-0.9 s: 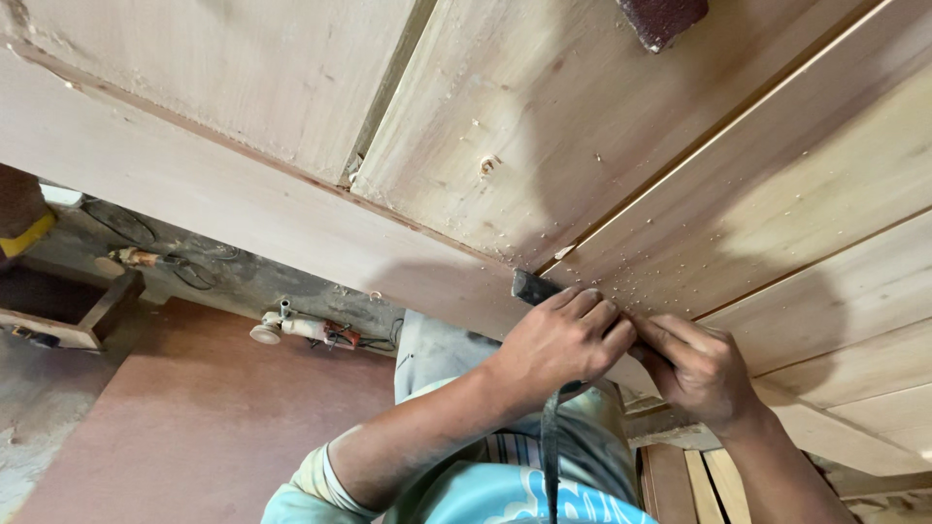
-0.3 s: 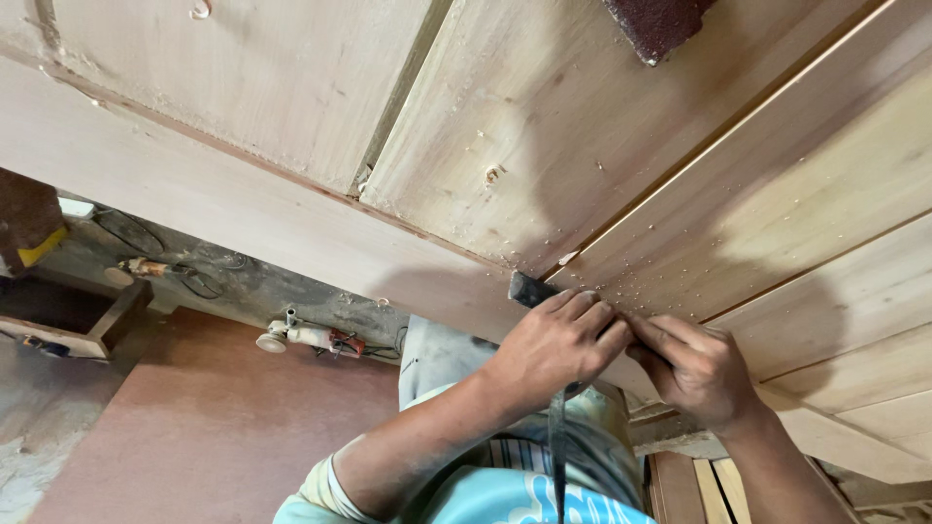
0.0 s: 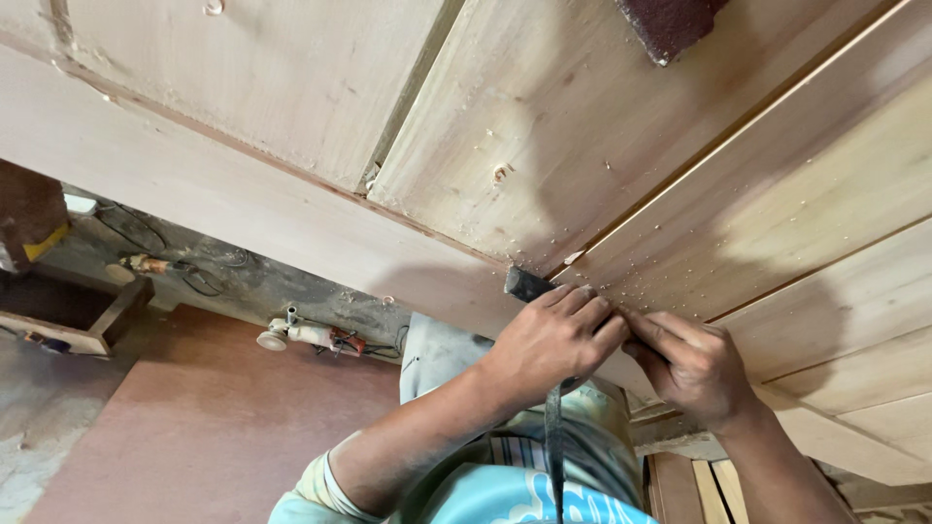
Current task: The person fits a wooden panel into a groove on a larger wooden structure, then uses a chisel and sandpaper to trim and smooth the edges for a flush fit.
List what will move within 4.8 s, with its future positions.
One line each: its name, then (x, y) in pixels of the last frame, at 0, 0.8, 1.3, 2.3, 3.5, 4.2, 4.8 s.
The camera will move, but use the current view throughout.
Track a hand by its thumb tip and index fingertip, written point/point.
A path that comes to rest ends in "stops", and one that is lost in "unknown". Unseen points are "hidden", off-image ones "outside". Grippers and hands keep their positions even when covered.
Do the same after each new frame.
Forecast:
chisel with yellow and black handle: (594, 322) (566, 308) (557, 300) (557, 299) (521, 290) (515, 290) (490, 280)
left hand: (600, 343)/(603, 330) (563, 353)/(569, 323) (562, 335)/(566, 312) (557, 330)/(560, 314) (528, 325)/(530, 304) (523, 321)/(524, 305) (501, 288)/(509, 277)
right hand: (627, 341)/(624, 311) (596, 333)/(592, 299) (596, 332)/(591, 297) (580, 327)/(574, 287) (567, 318)/(559, 281) (555, 315)/(545, 274) (536, 307)/(528, 268)

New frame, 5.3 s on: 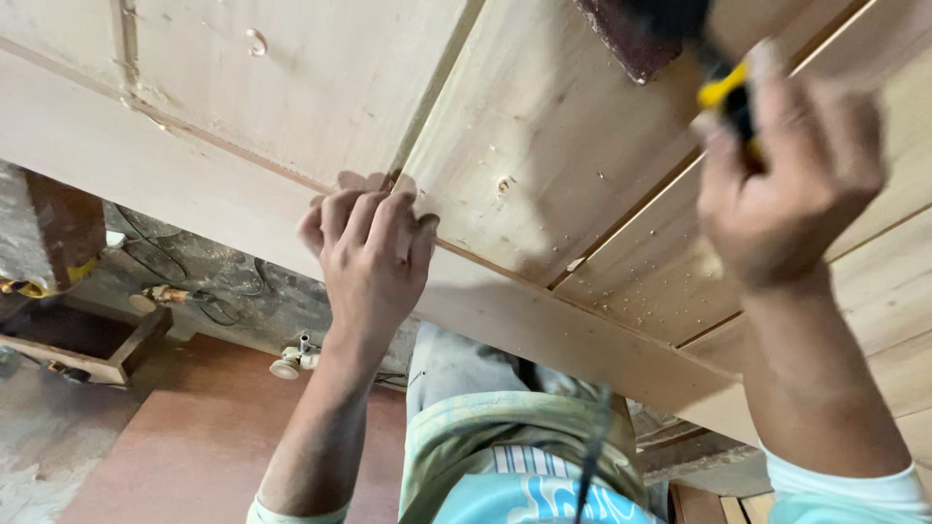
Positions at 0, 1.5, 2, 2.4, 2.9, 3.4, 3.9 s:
chisel with yellow and black handle: (715, 73) outside stops
folded dark red sandpaper: (633, 39) (495, 283) (468, 263) (414, 243) (438, 258) (441, 264) (427, 256)
left hand: (427, 220)/(411, 198) (264, 162)/(172, 150) (268, 155)/(179, 139) (264, 155)/(178, 140) (257, 154)/(169, 137) (262, 153)/(181, 136) (256, 153)/(163, 135)
right hand: (722, 122)/(761, 68) (487, 310)/(501, 285) (452, 276)/(463, 279) (397, 255)/(398, 251) (414, 256)/(419, 254) (408, 266)/(417, 267) (409, 264)/(398, 252)

